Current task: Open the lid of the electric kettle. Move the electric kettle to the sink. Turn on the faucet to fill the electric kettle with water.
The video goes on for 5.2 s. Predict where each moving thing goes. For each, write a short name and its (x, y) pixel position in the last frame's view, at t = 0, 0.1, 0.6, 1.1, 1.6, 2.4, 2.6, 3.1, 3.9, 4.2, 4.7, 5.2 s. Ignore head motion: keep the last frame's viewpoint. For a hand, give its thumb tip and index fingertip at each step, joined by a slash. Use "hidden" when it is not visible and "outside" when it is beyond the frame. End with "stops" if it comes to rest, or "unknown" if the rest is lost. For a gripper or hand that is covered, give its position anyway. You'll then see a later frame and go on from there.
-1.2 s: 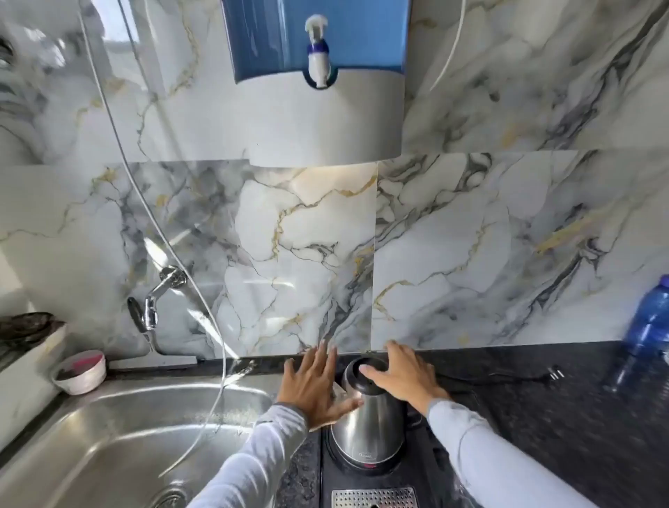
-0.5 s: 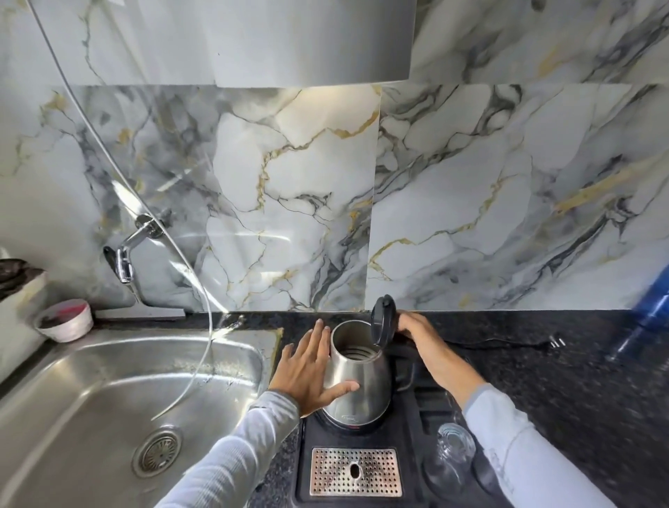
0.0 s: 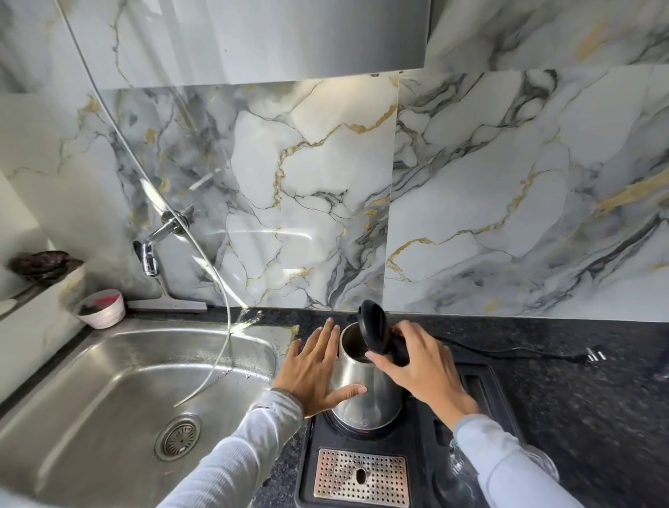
stainless steel electric kettle with black lid: (366, 382) (367, 381) (295, 346) (151, 334) (122, 329) (138, 320) (132, 319) stops
left hand: (363, 387)/(334, 324) (364, 388)/(335, 325) (292, 355)/(281, 293) (150, 338)/(153, 304) (124, 272)/(127, 265) (156, 262)/(154, 263) (151, 260)/(155, 261) (131, 318)/(137, 278) (135, 320)/(138, 280) (135, 320)/(138, 280) (127, 291)/(138, 272) (149, 263)/(145, 268)
right hand: (369, 355)/(396, 341) (373, 348)/(398, 337) (312, 307)/(349, 315) (168, 299)/(205, 299) (136, 296)/(173, 299) (149, 290)/(182, 297) (142, 288)/(177, 294) (142, 284)/(176, 290) stops

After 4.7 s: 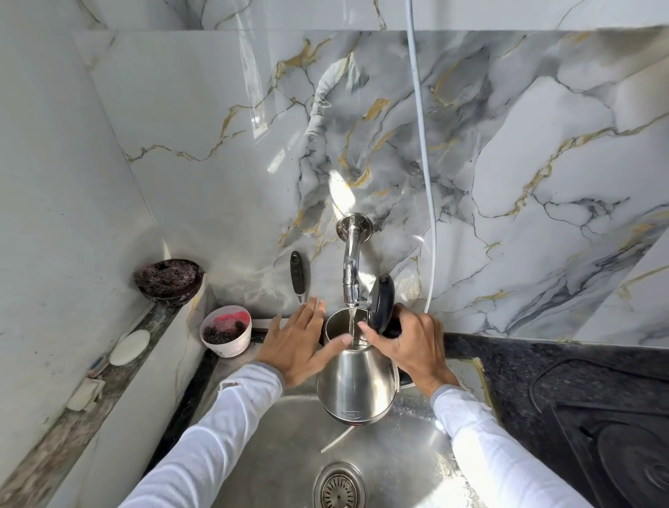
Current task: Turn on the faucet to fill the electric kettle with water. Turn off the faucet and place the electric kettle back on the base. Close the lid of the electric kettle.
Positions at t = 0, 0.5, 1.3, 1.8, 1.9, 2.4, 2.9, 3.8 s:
stainless steel electric kettle with black lid: (356, 371) (356, 370) (369, 392) (483, 444) (535, 455) outside outside outside
left hand: (347, 336)/(323, 299) (355, 291)/(346, 298) (358, 370)/(327, 313) (483, 461)/(414, 354) (528, 468)/(452, 360) outside/(632, 373) outside/(666, 391) outside
right hand: (362, 322)/(389, 324) (362, 322)/(387, 325) (373, 347)/(404, 348) (494, 391)/(516, 388) (546, 400)/(563, 394) outside outside outside

